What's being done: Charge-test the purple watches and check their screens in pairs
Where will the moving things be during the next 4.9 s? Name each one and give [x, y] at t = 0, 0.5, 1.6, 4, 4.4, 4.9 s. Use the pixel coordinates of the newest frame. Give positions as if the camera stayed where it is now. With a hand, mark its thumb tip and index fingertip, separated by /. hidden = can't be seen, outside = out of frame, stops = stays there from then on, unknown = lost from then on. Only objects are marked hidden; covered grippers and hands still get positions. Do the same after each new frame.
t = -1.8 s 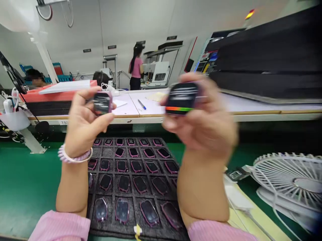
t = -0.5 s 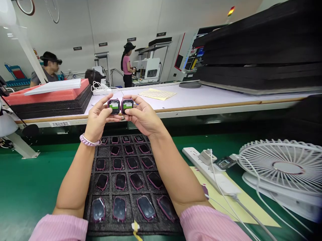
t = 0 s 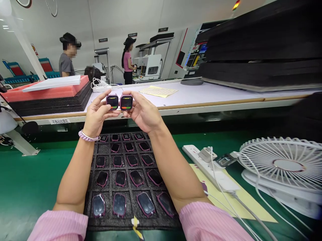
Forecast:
purple smartwatch: [113, 102] [107, 99] [108, 99] [56, 133] [85, 150] [91, 147]
purple smartwatch: [126, 102] [128, 100] [127, 102] [110, 135] [101, 151] [101, 144]
left hand: [111, 106]/[112, 89] [112, 106]/[105, 86] [116, 106]/[108, 88] [57, 134]/[60, 126] [86, 147]/[88, 142] [93, 152]/[93, 140]
right hand: [128, 95]/[123, 94] [127, 104]/[122, 89] [125, 110]/[120, 91] [111, 130]/[107, 129] [97, 151]/[98, 146] [102, 153]/[99, 139]

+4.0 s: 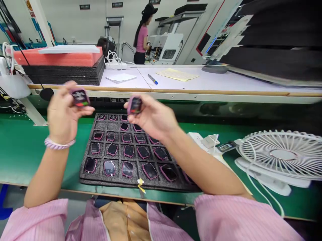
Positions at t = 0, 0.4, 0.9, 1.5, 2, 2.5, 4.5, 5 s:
purple smartwatch: [80, 98] [97, 124] [101, 124] stops
purple smartwatch: [135, 106] [114, 126] [113, 121] [113, 125] stops
purple smartwatch: [124, 127] [124, 127] [124, 127] [124, 127] [131, 125] [125, 127] [126, 136] [126, 136]
left hand: [80, 100]/[81, 93] [98, 122]/[99, 118] [102, 128]/[102, 118] [114, 124]/[114, 121] [131, 129]/[131, 126] [129, 131]/[128, 126] unknown
right hand: [139, 99]/[130, 102] [109, 126]/[111, 122] [113, 129]/[110, 116] [128, 117]/[128, 117] [137, 125]/[139, 123] [131, 128]/[130, 123] [139, 127]/[131, 123] [139, 128]/[132, 124]

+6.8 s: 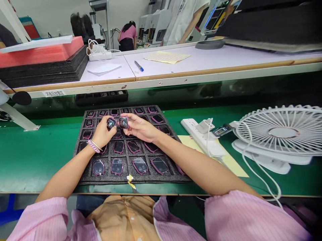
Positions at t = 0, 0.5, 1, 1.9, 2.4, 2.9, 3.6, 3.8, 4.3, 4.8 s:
purple smartwatch: [111, 123] [110, 124] [110, 124] [109, 124] [109, 124] [111, 122] [116, 125] stops

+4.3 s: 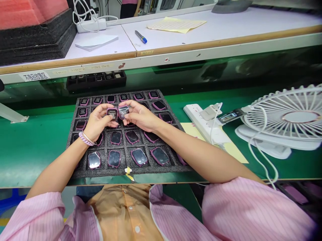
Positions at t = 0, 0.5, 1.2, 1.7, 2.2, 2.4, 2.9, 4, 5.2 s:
purple smartwatch: [112, 114] [113, 116] [105, 114] [104, 114] [104, 113] [104, 114] [103, 114] [106, 116] [110, 113]
left hand: [115, 117]/[111, 108] [114, 114]/[112, 108] [111, 117]/[109, 106] [109, 117]/[109, 105] [109, 117]/[108, 105] [108, 117]/[109, 106] [108, 116]/[107, 105] [114, 120]/[110, 111] [114, 115]/[108, 107]

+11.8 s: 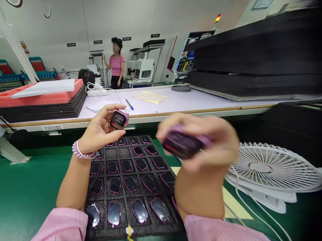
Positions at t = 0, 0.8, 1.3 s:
purple smartwatch: [119, 120] [121, 111] [122, 112]
purple smartwatch: [183, 143] [136, 111] [136, 112]
left hand: [130, 133]/[125, 109] [123, 118]/[120, 100] [120, 116]/[121, 101]
right hand: [183, 177]/[165, 136] [133, 119]/[132, 103] [130, 116]/[132, 104]

